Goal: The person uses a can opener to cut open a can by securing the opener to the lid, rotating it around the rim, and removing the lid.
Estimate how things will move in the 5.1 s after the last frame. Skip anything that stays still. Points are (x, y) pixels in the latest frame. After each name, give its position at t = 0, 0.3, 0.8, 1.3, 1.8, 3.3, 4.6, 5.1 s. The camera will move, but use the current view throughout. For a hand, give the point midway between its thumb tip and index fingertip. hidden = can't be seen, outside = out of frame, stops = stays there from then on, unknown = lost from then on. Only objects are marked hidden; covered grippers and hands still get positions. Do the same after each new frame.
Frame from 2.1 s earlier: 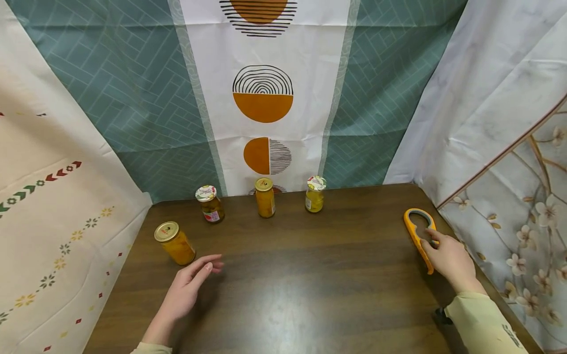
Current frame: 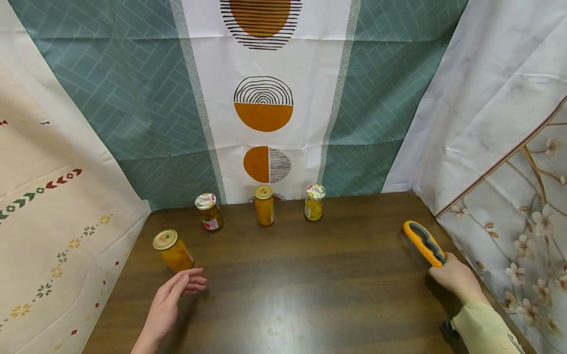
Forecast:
orange and gray jar opener: (425, 244) (426, 243) (420, 234) (409, 233) (403, 232) (397, 234) stops
left hand: (191, 272) (185, 272) (165, 269) (152, 262) (163, 259) (172, 248) (178, 247) (178, 247)

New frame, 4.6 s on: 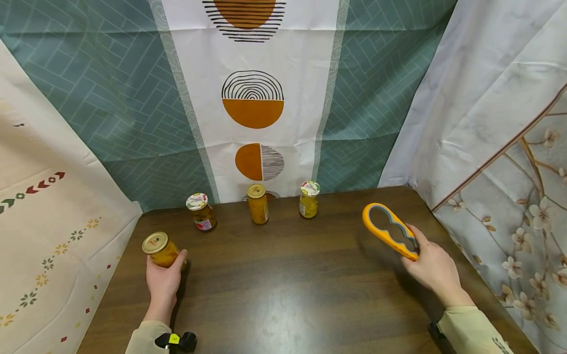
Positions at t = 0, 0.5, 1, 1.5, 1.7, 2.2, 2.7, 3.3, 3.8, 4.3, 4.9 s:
orange and gray jar opener: (392, 231) (391, 231) (391, 230) (388, 231) (387, 230) (384, 230) (371, 229) (327, 230) (289, 241) (282, 246) (278, 247)
tall glass jar of orange fruit: (163, 253) (163, 253) (163, 253) (168, 252) (171, 250) (181, 247) (203, 247) (254, 252) (279, 263) (281, 266) (280, 269)
gold metal lid with white underside: (154, 242) (154, 242) (154, 242) (159, 242) (162, 240) (172, 236) (196, 235) (251, 239) (280, 245) stops
left hand: (170, 250) (170, 249) (170, 249) (175, 247) (179, 246) (190, 245) (212, 247) (262, 253) (286, 264) (290, 263) (293, 259)
right hand: (406, 242) (405, 242) (406, 241) (403, 242) (401, 242) (398, 240) (386, 238) (344, 236) (311, 243) (299, 249) (287, 254)

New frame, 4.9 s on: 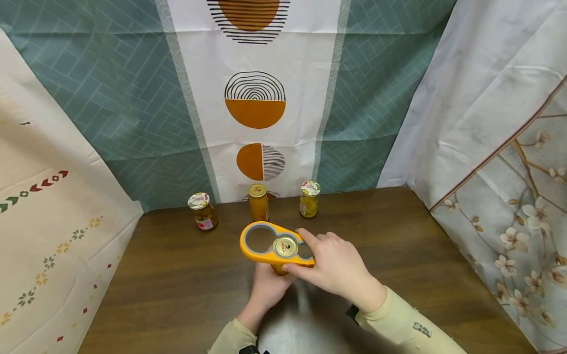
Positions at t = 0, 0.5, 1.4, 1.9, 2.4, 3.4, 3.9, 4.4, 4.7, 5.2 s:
orange and gray jar opener: (280, 245) (278, 247) (284, 259) (299, 241) (318, 230) (323, 225) (322, 227) (320, 228) (319, 228) (316, 231)
tall glass jar of orange fruit: (282, 266) (281, 268) (288, 278) (283, 274) (283, 268) (246, 251) (209, 247) (193, 246) (183, 244) (179, 245)
gold metal lid with white underside: (284, 247) (283, 248) (292, 256) (305, 243) (322, 234) (326, 230) (326, 231) (323, 232) (322, 232) (319, 234)
left hand: (294, 257) (290, 274) (296, 288) (292, 281) (292, 279) (254, 256) (215, 247) (198, 246) (188, 245) (181, 244)
right hand: (289, 251) (292, 256) (296, 261) (310, 248) (326, 240) (333, 236) (332, 238) (329, 239) stops

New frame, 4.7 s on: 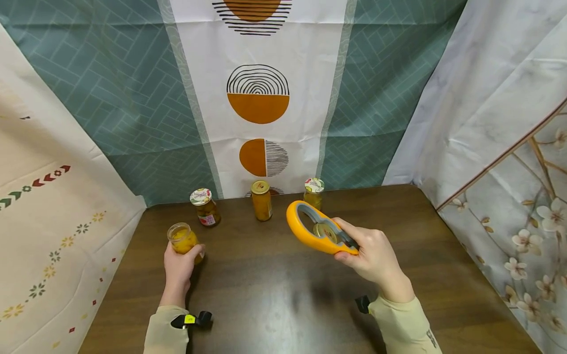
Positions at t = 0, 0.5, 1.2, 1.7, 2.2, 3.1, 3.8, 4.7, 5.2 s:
orange and gray jar opener: (322, 228) (319, 231) (318, 231) (317, 231) (315, 232) (309, 238) (302, 245) (297, 246) (297, 248)
gold metal lid with white underside: (325, 232) (322, 234) (322, 235) (321, 235) (320, 236) (315, 242) (308, 247) stops
left hand: (190, 241) (184, 240) (173, 233) (135, 230) (137, 229) (281, 230) (297, 240) stops
right hand: (331, 240) (328, 241) (327, 242) (327, 242) (326, 243) (320, 248) (312, 252) (305, 250) (306, 248)

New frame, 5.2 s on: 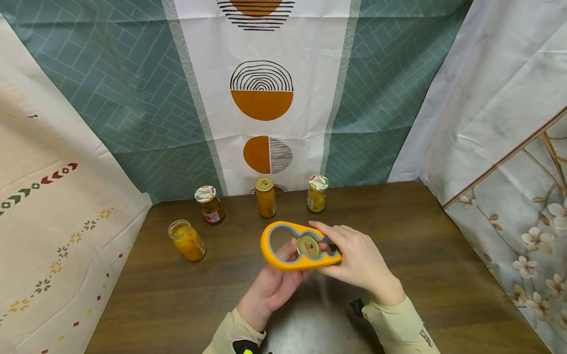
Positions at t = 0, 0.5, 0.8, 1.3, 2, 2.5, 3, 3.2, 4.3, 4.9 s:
orange and gray jar opener: (301, 246) (302, 250) (306, 247) (309, 243) (312, 239) stops
gold metal lid with white underside: (308, 247) (308, 249) (301, 244) (299, 243) (300, 244) (299, 243) (295, 244) (291, 246) (198, 264) (190, 273)
left hand: (303, 238) (301, 239) (296, 235) (293, 233) (291, 236) (290, 236) (288, 233) (286, 236) (203, 259) (196, 271)
right hand: (310, 245) (312, 243) (315, 241) (319, 239) stops

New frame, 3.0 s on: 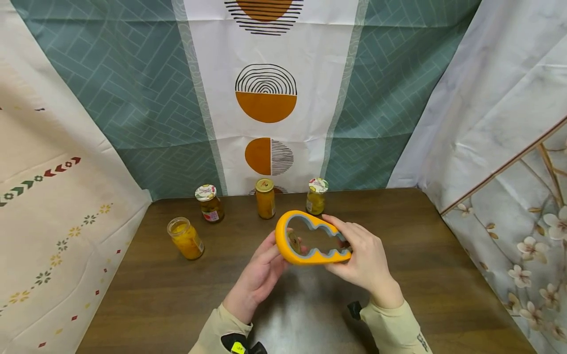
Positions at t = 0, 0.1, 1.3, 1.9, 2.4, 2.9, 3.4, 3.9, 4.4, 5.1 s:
gold metal lid with white underside: (294, 245) (290, 246) (197, 262) (189, 271) stops
left hand: (287, 234) (285, 237) (202, 257) (194, 270) (193, 271) (194, 271) (194, 270) (194, 270) (194, 268) (182, 265)

